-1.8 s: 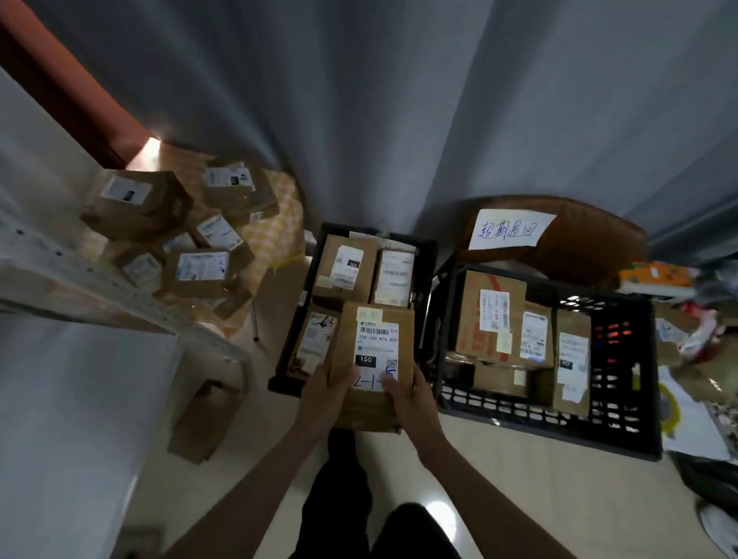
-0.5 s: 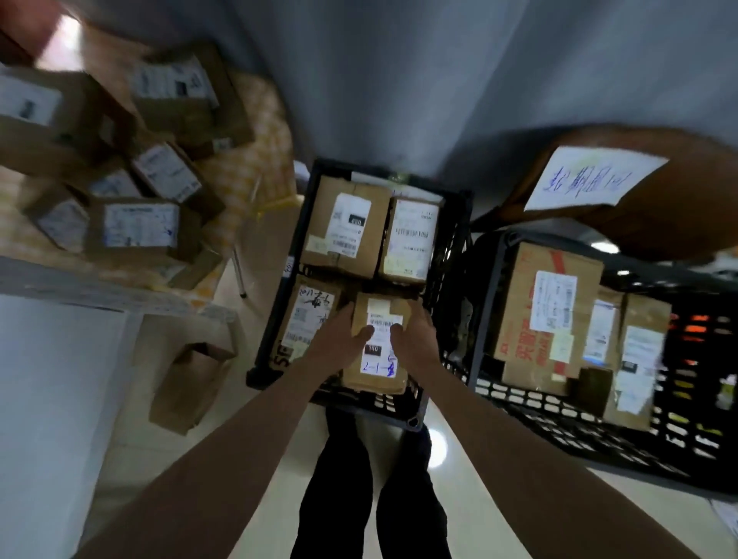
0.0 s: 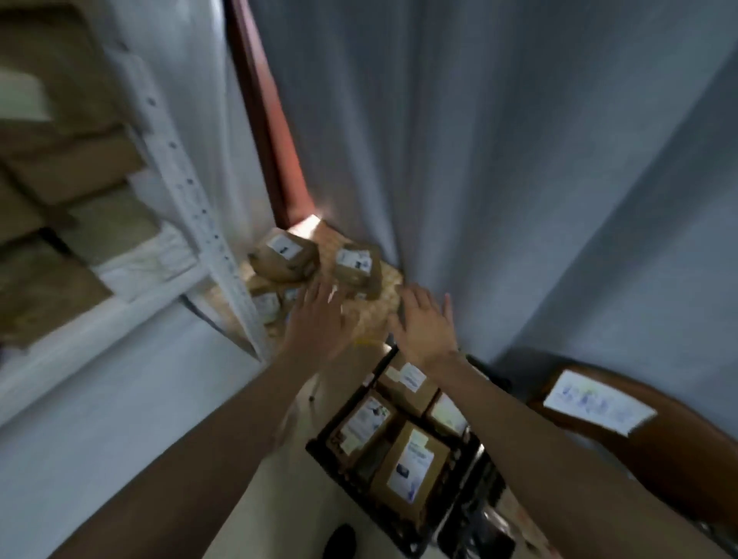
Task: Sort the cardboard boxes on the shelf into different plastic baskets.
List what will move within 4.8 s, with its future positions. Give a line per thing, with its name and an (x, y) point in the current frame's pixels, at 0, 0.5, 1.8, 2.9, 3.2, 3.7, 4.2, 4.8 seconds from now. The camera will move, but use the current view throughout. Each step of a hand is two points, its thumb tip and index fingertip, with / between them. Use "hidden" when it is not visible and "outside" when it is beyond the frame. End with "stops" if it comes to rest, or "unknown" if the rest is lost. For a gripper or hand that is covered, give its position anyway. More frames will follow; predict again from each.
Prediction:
left hand: (354, 312)/(341, 299) (18, 406)/outside unknown
right hand: (392, 308)/(399, 283) (137, 361)/(116, 295) unknown

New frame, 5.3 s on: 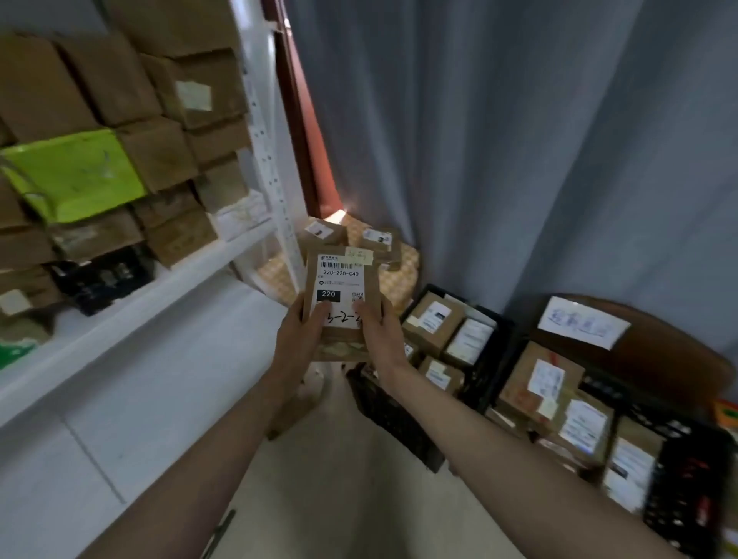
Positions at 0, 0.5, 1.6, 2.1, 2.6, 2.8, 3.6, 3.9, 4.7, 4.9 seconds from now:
cardboard box with 220 label marked 3-2-2: (341, 302) (442, 291) (477, 319) (473, 322) (469, 307) (469, 307) hidden hidden hidden hidden
cardboard box with 15H label: (35, 90) (35, 90) (35, 90) (35, 90) (35, 90) (35, 90) (35, 90) (35, 90) (35, 90) outside
left hand: (327, 301)/(326, 289) (430, 290)/(430, 285) (468, 320)/(466, 321) (464, 326)/(456, 320) (447, 266)/(440, 255) (441, 226)/(433, 216) (313, 140)/(284, 112) (194, 164)/(146, 131) outside outside
right hand: (356, 302)/(361, 289) (455, 296)/(462, 292) (482, 321)/(493, 329) (478, 325)/(490, 327) (488, 279)/(500, 273) (474, 236)/(488, 223) (354, 128)/(355, 106) (251, 156)/(244, 117) outside outside

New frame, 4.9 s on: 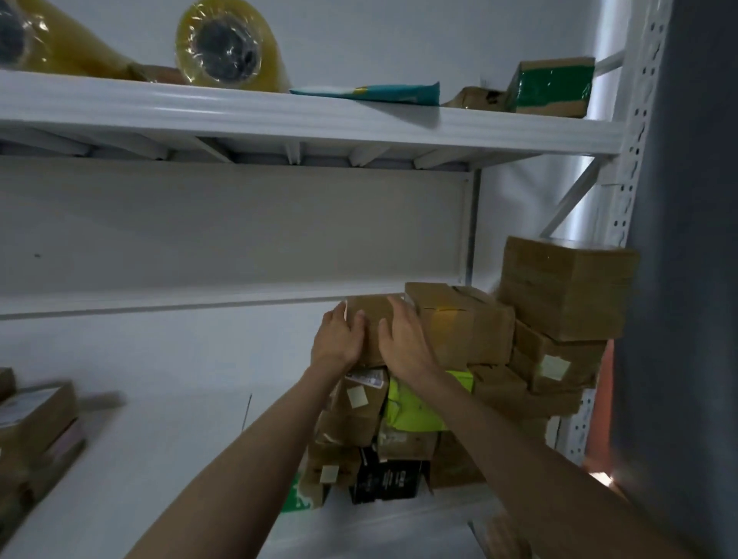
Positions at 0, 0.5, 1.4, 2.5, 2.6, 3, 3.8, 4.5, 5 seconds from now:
cardboard box with 15H label: (371, 326) (368, 318) (335, 295) (361, 348) (379, 357) (524, 417) hidden hidden hidden
left hand: (359, 310)/(342, 302) (342, 314)/(353, 329) (324, 308)/(333, 311) (348, 373)/(346, 357) (366, 381)/(358, 360) (505, 438)/(502, 416) unknown
right hand: (383, 316)/(391, 294) (383, 310)/(395, 296) (384, 304)/(389, 285) (386, 373)/(397, 337) (403, 384)/(419, 344) (553, 461)/(566, 418) unknown

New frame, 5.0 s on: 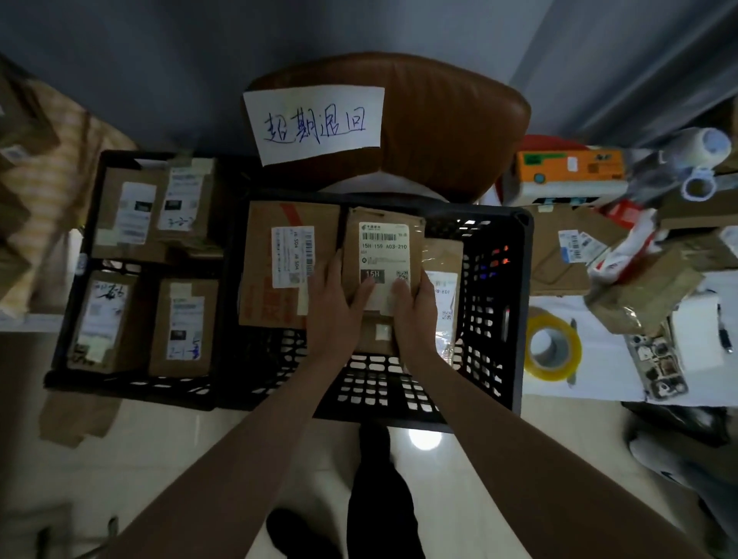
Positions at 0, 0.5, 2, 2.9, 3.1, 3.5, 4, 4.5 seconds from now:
cardboard box with 15H label: (384, 260) (370, 278) stops
left hand: (374, 276)/(341, 255) (328, 233)/(292, 199) unknown
right hand: (397, 284)/(401, 272) (381, 239)/(398, 204) unknown

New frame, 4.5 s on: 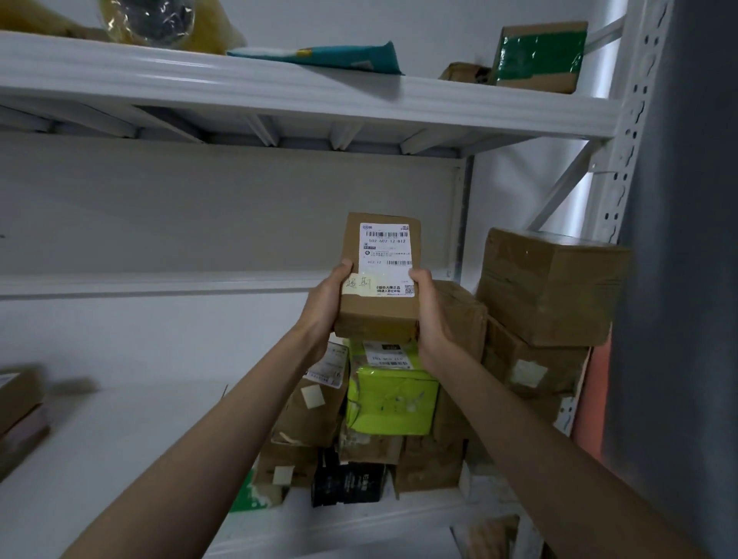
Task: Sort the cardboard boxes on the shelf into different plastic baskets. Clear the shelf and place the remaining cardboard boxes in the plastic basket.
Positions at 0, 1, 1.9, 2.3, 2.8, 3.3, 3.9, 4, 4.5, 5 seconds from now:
cardboard box with orange tape patch: (379, 277) (448, 473) outside outside outside outside outside outside outside hidden
left hand: (346, 261)/(367, 273) (407, 488)/(417, 481) outside outside outside outside outside outside outside (498, 456)/(469, 412)
right hand: (409, 269)/(393, 278) (464, 502)/(470, 451) outside outside outside outside outside outside outside (579, 481)/(583, 434)

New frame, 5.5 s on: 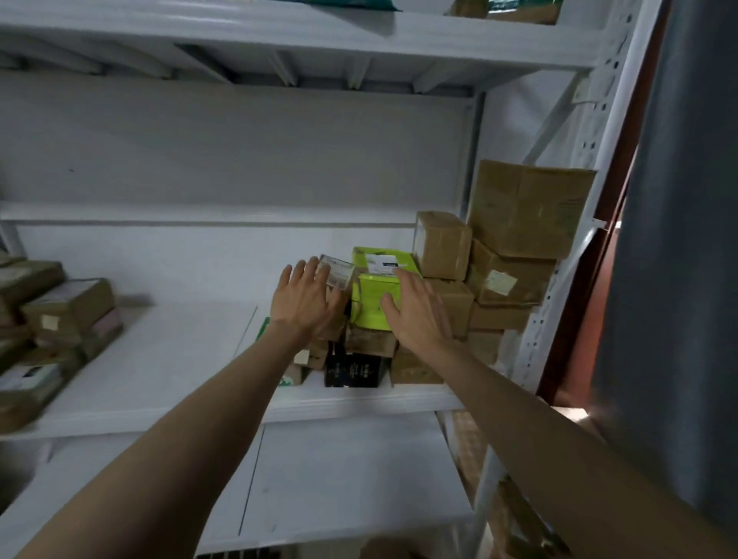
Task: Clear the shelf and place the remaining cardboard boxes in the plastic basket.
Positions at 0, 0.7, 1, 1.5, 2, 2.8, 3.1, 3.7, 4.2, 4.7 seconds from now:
small cardboard box with white label and yellow note: (336, 280) (329, 283) (320, 268) (252, 260) (110, 312) (48, 356) (35, 351) stops
cardboard box marked 2-65 in red: (332, 326) (332, 326) (332, 326) (332, 326) (332, 326) (332, 326) (332, 326) (332, 326) (324, 302) (316, 291)
left hand: (338, 285)/(324, 263) (322, 267)/(314, 281) (301, 254)/(309, 271) (222, 249)/(232, 260) (83, 302)/(90, 312) (10, 334)/(6, 329) (59, 296)/(62, 282) (242, 301)/(246, 293) (306, 290)/(302, 296) (281, 288)/(282, 283)
right hand: (386, 292)/(396, 268) (348, 268)/(356, 280) (324, 256)/(339, 261) (257, 255)/(268, 246) (108, 311)/(122, 301) (26, 331)/(51, 327) (74, 301)/(98, 288) (280, 300)/(300, 295) (311, 307)/(314, 302) (315, 290)/(317, 291)

